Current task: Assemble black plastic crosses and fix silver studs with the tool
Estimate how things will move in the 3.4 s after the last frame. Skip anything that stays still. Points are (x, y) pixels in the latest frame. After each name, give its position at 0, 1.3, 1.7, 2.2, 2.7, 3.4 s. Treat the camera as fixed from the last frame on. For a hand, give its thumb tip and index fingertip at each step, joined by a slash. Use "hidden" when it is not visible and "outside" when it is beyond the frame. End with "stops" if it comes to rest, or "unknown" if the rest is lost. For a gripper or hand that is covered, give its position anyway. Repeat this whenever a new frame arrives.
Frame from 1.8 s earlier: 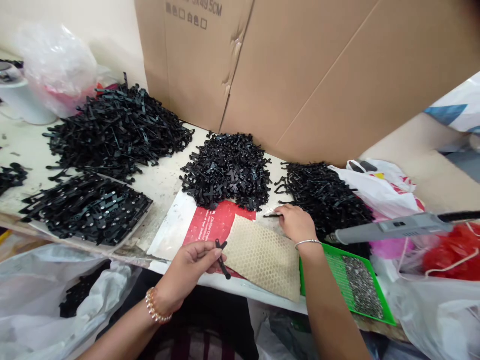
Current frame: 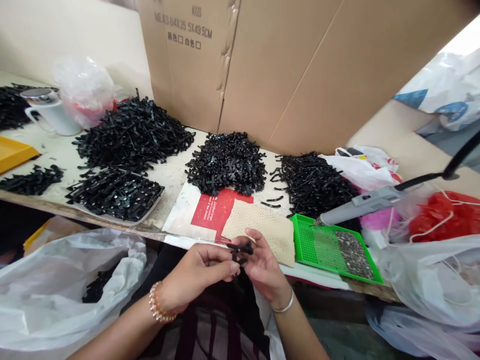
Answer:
black plastic cross piece: (237, 274) (240, 270) (237, 265) (234, 254) (230, 252) (226, 249)
short black plastic strip: (241, 251) (244, 244) (243, 239) (240, 232) (237, 228) (234, 225)
left hand: (242, 266)/(239, 274) (247, 256)/(244, 268) (246, 250)/(243, 258) (242, 243)/(240, 250) (237, 239)/(235, 243) (232, 235)/(231, 239)
right hand: (253, 271)/(248, 233) (248, 233)/(246, 227) (247, 228)/(245, 224) (243, 222)/(241, 219) (240, 231)/(240, 218) (236, 228)/(240, 212)

